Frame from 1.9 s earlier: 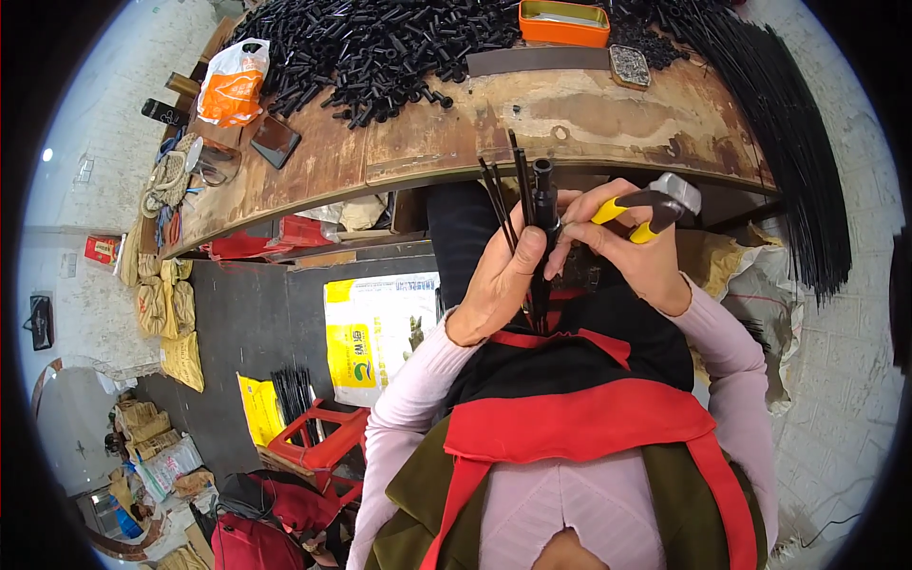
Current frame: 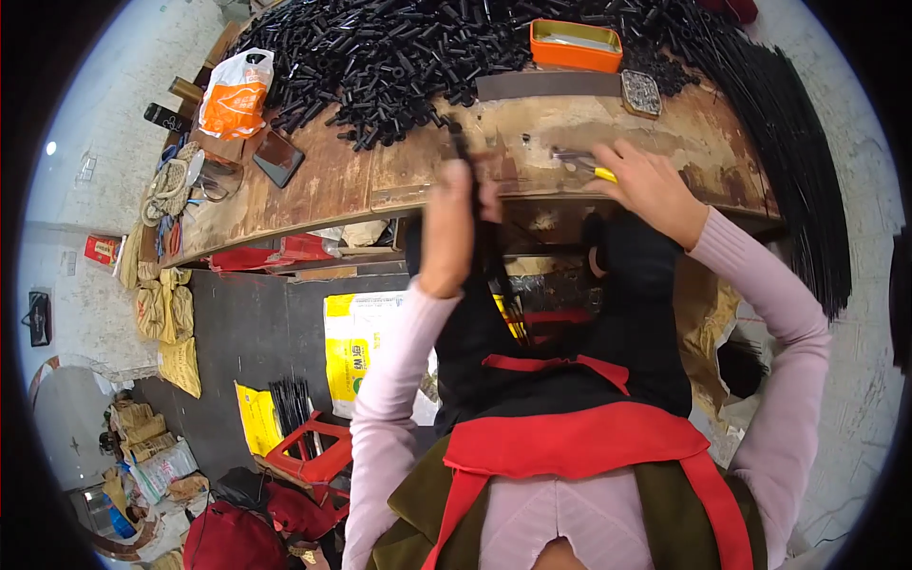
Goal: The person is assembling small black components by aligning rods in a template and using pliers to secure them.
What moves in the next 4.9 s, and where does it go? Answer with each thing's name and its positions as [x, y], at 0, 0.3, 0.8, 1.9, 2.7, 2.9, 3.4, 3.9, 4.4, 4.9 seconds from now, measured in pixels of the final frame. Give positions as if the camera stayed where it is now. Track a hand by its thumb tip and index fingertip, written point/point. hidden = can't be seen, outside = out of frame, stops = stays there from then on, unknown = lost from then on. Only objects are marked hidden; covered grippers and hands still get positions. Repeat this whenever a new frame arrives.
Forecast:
yellow-handled pliers: [589, 167] [616, 148] stops
wired bundle of black umbrella ribs: [484, 242] [471, 253] [662, 297] [578, 309] [592, 301] [601, 307] [608, 248] [598, 269] [604, 294] [604, 306]
small black plastic notch cap: hidden hidden hidden hidden hidden hidden hidden [653, 130] [656, 224] [660, 246]
left hand: [461, 166]/[497, 169] [280, 236]/[316, 202] [531, 265]/[560, 281] [586, 287]/[577, 279] [601, 286]/[593, 269] [603, 307]/[605, 290] [615, 241]/[606, 229] [622, 255]/[626, 224] [637, 279]/[648, 239] [635, 289]/[644, 262]
right hand: [599, 203]/[597, 166] [601, 356]/[579, 317] [726, 326]/[748, 295] [590, 300]/[613, 280] [605, 300]/[625, 275] [623, 305]/[646, 284] [691, 92]/[693, 89] [663, 136]/[651, 120] [673, 233]/[661, 215] [676, 245]/[668, 237]

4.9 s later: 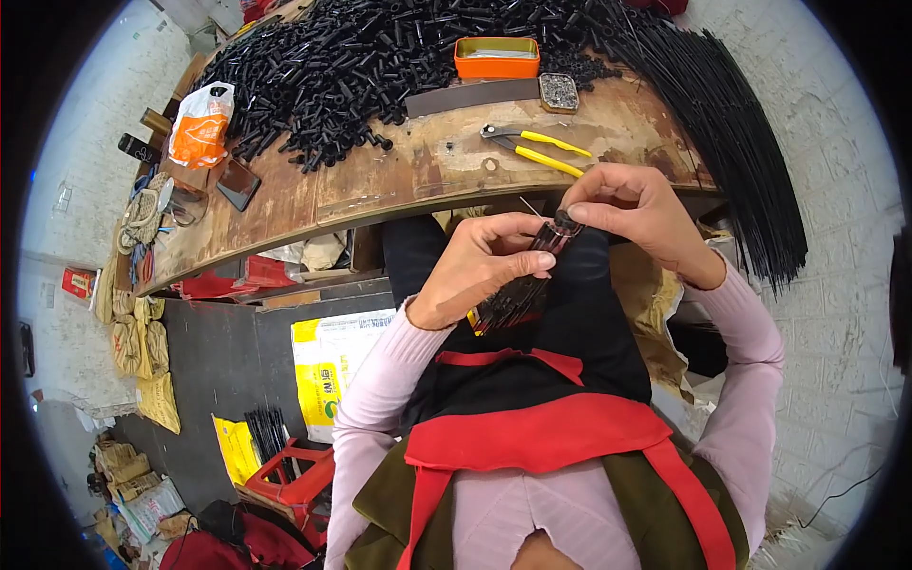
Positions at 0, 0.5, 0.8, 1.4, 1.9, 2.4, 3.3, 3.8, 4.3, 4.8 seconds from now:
yellow-handled pliers: [532, 145] [532, 145] [532, 145] [532, 145] [532, 145] [532, 145] [532, 145] [525, 145] [522, 221] [520, 252]
wired bundle of black umbrella ribs: [522, 285] [523, 284] [531, 284] [549, 289] [552, 255] [465, 266] [442, 253] [452, 224] [456, 256] [456, 287]
small black plastic notch cap: [564, 218] [563, 221] [563, 222] [596, 240] [574, 219] [432, 192] [412, 195] [432, 187] [441, 216] [449, 259]
left hand: [548, 264]/[557, 239] [552, 259]/[554, 235] [556, 259]/[555, 232] [574, 254]/[580, 249] [569, 254]/[556, 234] [456, 215]/[427, 181] [429, 203]/[422, 172] [454, 192]/[458, 193] [470, 218]/[466, 182] [482, 264]/[484, 216]
right hand: [578, 214]/[572, 209] [582, 223]/[571, 212] [574, 246]/[573, 218] [605, 265]/[612, 240] [575, 252]/[576, 219] [475, 261]/[472, 251] [463, 249]/[464, 241] [543, 164]/[550, 136] [535, 226]/[508, 184] [550, 241]/[516, 199]

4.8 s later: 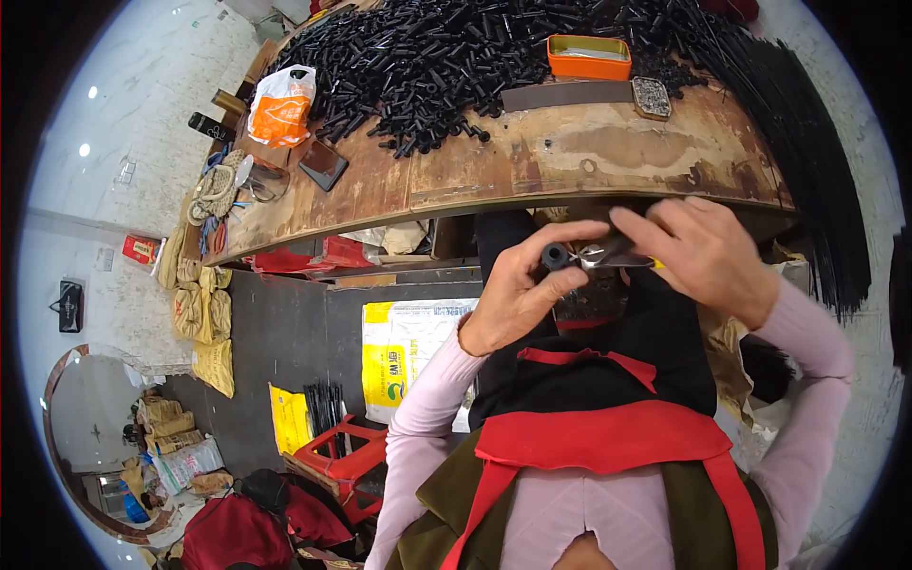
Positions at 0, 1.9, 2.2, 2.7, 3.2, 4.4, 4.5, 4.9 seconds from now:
yellow-handled pliers: [621, 256] [613, 248] [617, 232] [631, 249] [648, 193] [650, 96] [650, 98] [658, 91]
wired bundle of black umbrella ribs: [559, 285] [560, 263] [559, 252] [563, 261] [559, 238] [510, 201] [502, 194] [489, 186]
small black plastic notch cap: [554, 256] [550, 219] [550, 207] [562, 224] [554, 203] [491, 153] [479, 149] [466, 150]
left hand: [588, 265]/[590, 217] [581, 239]/[590, 208] [571, 222]/[584, 196] [581, 239]/[579, 234] [568, 211]/[590, 193] [490, 155]/[526, 156] [474, 149]/[512, 152] [453, 149]/[499, 139]
right hand: [648, 248]/[622, 204] [642, 279]/[626, 231] [627, 252]/[622, 222] [631, 273]/[644, 283] [646, 213]/[651, 199] [671, 108]/[662, 94] [677, 107]/[664, 93] [668, 100]/[667, 90]

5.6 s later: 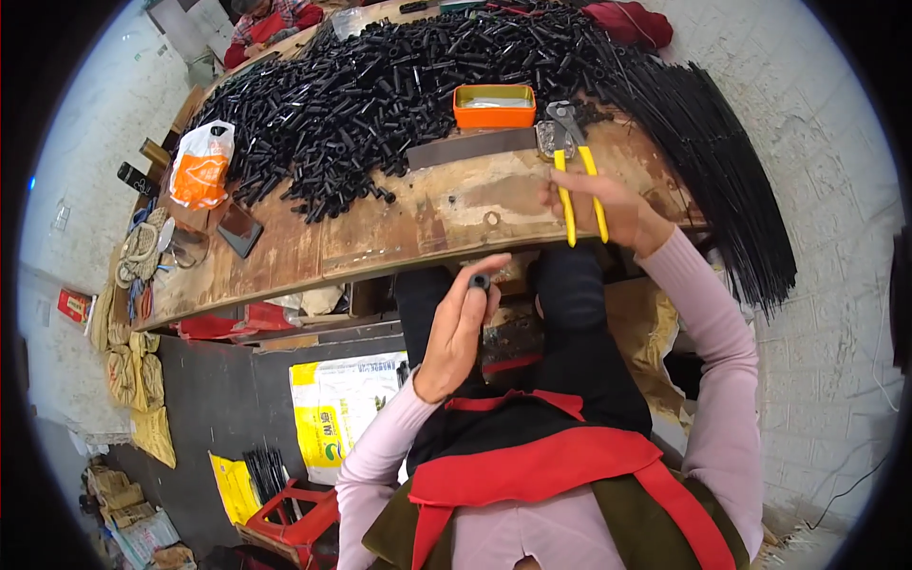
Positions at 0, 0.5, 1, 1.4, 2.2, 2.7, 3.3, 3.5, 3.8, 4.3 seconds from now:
yellow-handled pliers: [574, 168] [560, 237] [563, 265] [560, 277] [554, 305] [563, 310] [568, 329] [574, 322] [601, 221] [620, 199]
wired bundle of black umbrella ribs: [480, 311] [480, 331] [486, 332] [488, 321] [479, 313] [487, 324] [493, 335] [503, 330] [297, 257] hidden
small black plastic notch cap: [479, 282] [477, 278] [489, 286] [491, 285] [476, 266] [489, 284] [500, 300] [509, 298] [163, 157] hidden
left hand: [481, 288]/[501, 262] [470, 284]/[504, 257] [481, 295]/[515, 265] [491, 292]/[516, 267] [462, 271]/[503, 259] [485, 291]/[510, 295] [491, 307]/[520, 312] [506, 299]/[527, 300] [143, 197]/[173, 175] [358, 337]/[357, 331]
right hand: [553, 173]/[545, 178] [525, 287]/[523, 274] [516, 296]/[519, 258] [524, 287]/[522, 274] [553, 317]/[553, 319] [560, 321]/[557, 328] [573, 352]/[557, 340] [580, 340]/[570, 326] [596, 239]/[598, 226] [650, 190]/[651, 188]

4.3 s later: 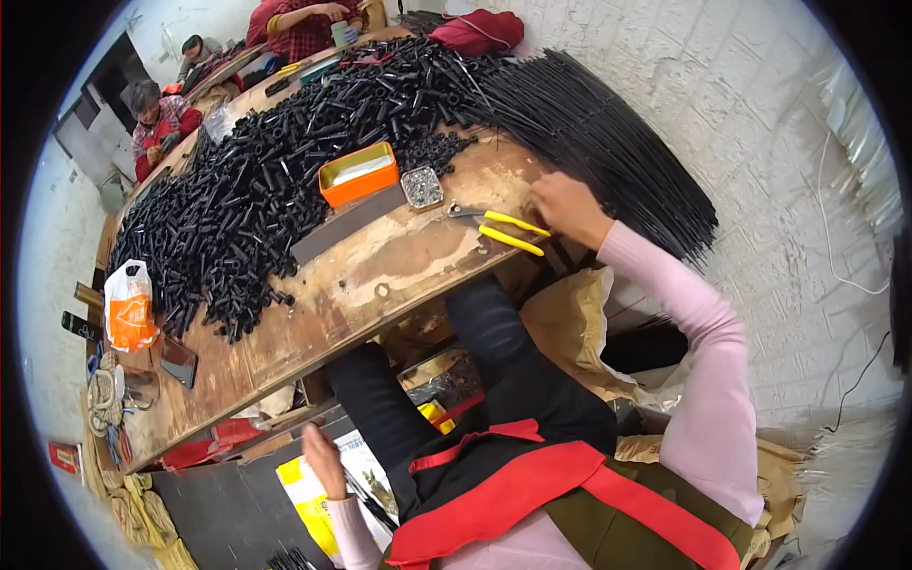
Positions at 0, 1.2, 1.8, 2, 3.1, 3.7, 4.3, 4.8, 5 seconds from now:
loose bundle of black umbrella ribs: hidden hidden [596, 162] [602, 159] [615, 70] [228, 335] [225, 318] [207, 313] [245, 287]
left hand: [315, 431]/[313, 424] [363, 423]/[361, 417] [366, 433]/[364, 426] [369, 439]/[368, 434] [353, 404]/[355, 383] [241, 356]/[270, 357] [247, 349]/[272, 353] [240, 327]/[260, 334] [263, 321]/[289, 326]
right hand: [533, 199]/[535, 196] [592, 154]/[595, 149] [588, 151]/[592, 147] [591, 140]/[598, 136] [544, 5]/[544, 25] [267, 239]/[293, 266] [205, 198]/[221, 208] [243, 94]/[216, 156] [260, 70]/[240, 116]

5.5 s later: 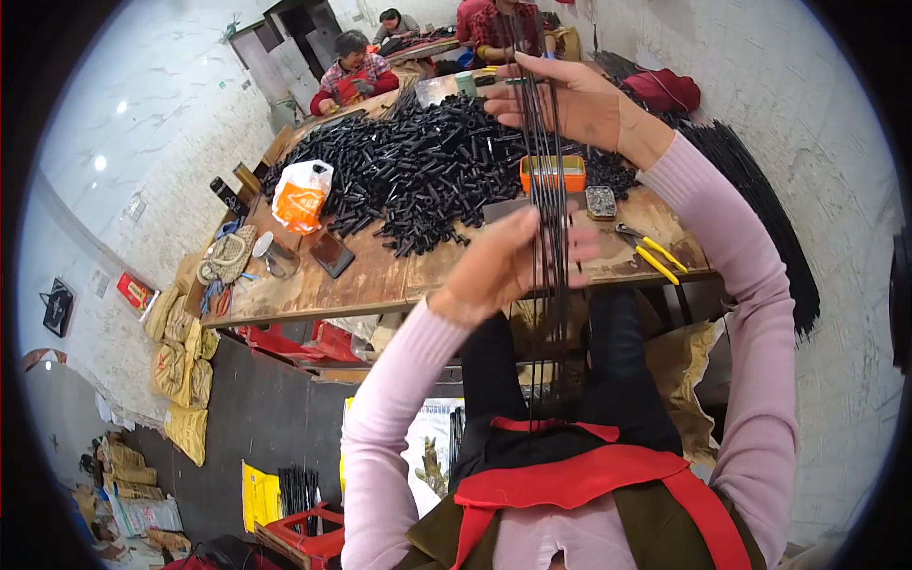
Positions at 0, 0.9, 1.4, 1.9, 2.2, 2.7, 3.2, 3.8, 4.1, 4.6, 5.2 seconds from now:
loose bundle of black umbrella ribs: [547, 214] [540, 213] [508, 261] [384, 285] [436, 211] [453, 222] [457, 235] [517, 230] [536, 208] [525, 256] [533, 244]
single black umbrella rib: hidden [566, 154] [570, 134] [603, 5] [565, 60] [478, 200] hidden hidden hidden hidden hidden
left hand: [543, 218]/[580, 220] [549, 258]/[563, 255] [507, 305]/[522, 305] [382, 252]/[395, 249] [419, 167]/[431, 167] [434, 176]/[447, 179] [445, 185]/[455, 177] [510, 236]/[538, 236] [501, 213]/[547, 215] [488, 203]/[502, 198] [530, 244]/[535, 226]
right hand: [528, 56]/[498, 73] [543, 129]/[513, 145] outside outside [592, 223]/[588, 209] [536, 318]/[530, 319] [538, 239]/[523, 225] [507, 172]/[486, 184] [521, 196]/[507, 193] [526, 286]/[519, 284] [535, 296]/[524, 284]

